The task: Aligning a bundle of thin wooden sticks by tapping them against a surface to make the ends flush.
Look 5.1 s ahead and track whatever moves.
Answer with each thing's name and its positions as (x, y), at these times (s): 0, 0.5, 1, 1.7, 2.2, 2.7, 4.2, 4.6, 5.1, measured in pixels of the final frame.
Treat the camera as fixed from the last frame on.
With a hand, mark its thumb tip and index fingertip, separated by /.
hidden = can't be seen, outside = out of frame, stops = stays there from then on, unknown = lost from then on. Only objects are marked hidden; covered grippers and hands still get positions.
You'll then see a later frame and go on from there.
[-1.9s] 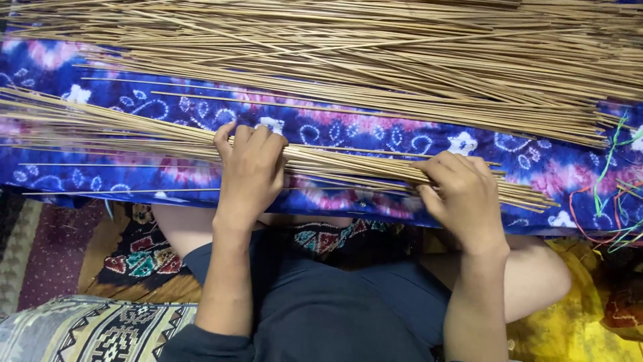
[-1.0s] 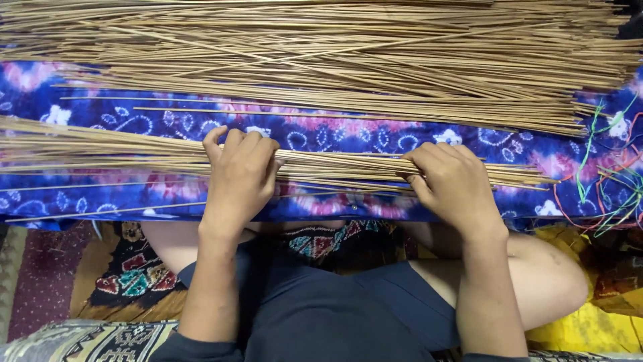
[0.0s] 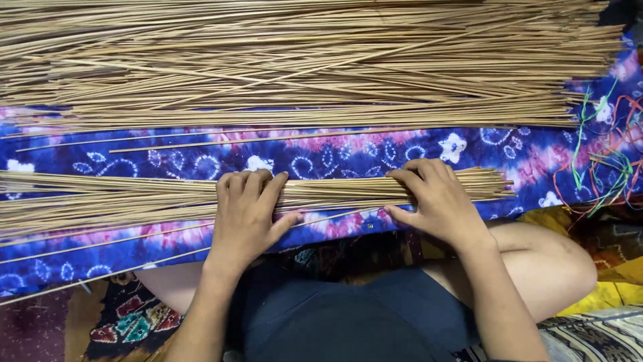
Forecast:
bundle of thin wooden sticks: (251, 196) (257, 199) (264, 201) (269, 205) (275, 204) (278, 201) (253, 204) (255, 206) (259, 205)
left hand: (301, 217)/(286, 174) (293, 204)/(273, 189) (291, 207)/(262, 195) (291, 212)/(263, 198) (295, 217)/(266, 195) (253, 192)/(245, 205) (253, 188)/(244, 208) (268, 191)/(258, 212) (301, 182)/(292, 203)
right hand: (388, 207)/(393, 173) (402, 210)/(396, 181) (393, 221)/(397, 187) (391, 223)/(400, 203) (403, 212)/(408, 193) (417, 209)/(414, 185) (562, 186)/(499, 146) (576, 193)/(510, 149) (470, 189)/(422, 188)

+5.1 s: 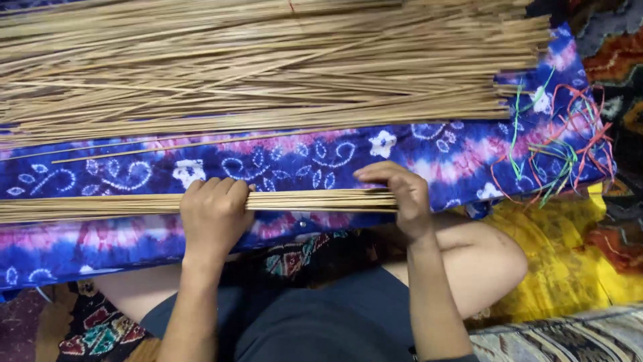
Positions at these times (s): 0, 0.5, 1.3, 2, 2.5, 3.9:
bundle of thin wooden sticks: (196, 204) (204, 209) (215, 208) (203, 209) (215, 216) (204, 205)
left hand: (247, 182)/(238, 203) (274, 184)/(271, 198) (201, 191)/(195, 210) (235, 192)/(226, 208) (260, 198)/(258, 199) (212, 193)/(205, 205)
right hand: (397, 175)/(360, 180) (440, 157)/(440, 152) (450, 154)/(391, 153) (441, 157)/(385, 148) (479, 150)/(476, 138) (487, 161)/(425, 129)

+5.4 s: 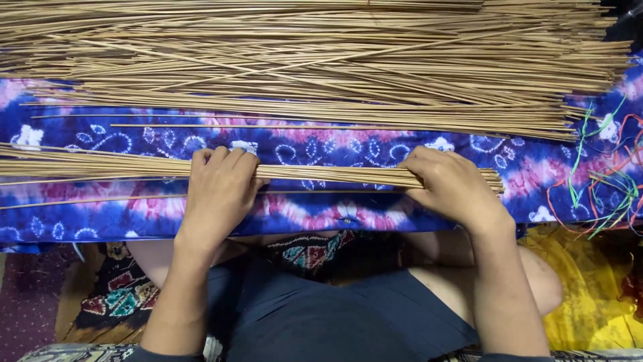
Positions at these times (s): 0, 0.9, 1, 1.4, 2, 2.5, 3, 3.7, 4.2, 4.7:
right hand: (410, 195)/(409, 179) (414, 197)/(406, 177) (414, 196)/(405, 177) (412, 196)/(403, 177) (408, 195)/(403, 181) (417, 193)/(407, 175) (414, 196)/(408, 177) (417, 192)/(409, 176) (426, 189)/(414, 165) (432, 188)/(413, 160)

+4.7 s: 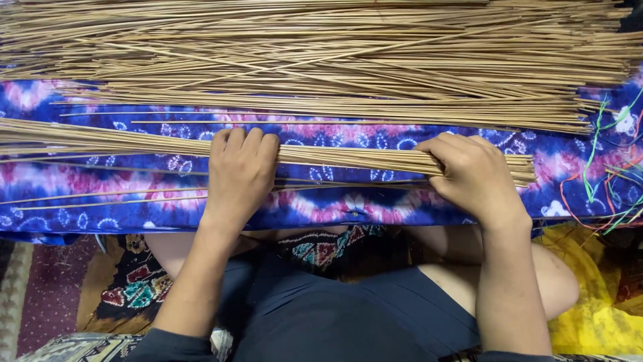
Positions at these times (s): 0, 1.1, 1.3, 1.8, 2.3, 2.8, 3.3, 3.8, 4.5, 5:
bundle of thin wooden sticks: (267, 154) (265, 160) (263, 160) (263, 164) (262, 165) (262, 164) (258, 164) (259, 165) (254, 166) (252, 167)
left hand: (268, 145)/(269, 148) (268, 169)/(268, 155) (270, 167)/(268, 155) (266, 171)/(266, 161) stops
right hand: (440, 180)/(420, 152) (434, 186)/(416, 167) (431, 182)/(416, 166) (426, 188)/(410, 170) (417, 184)/(413, 169) (424, 184)/(409, 164) (416, 183)/(410, 162) (413, 184)/(412, 163) (429, 181)/(412, 160) (422, 181)/(415, 167)

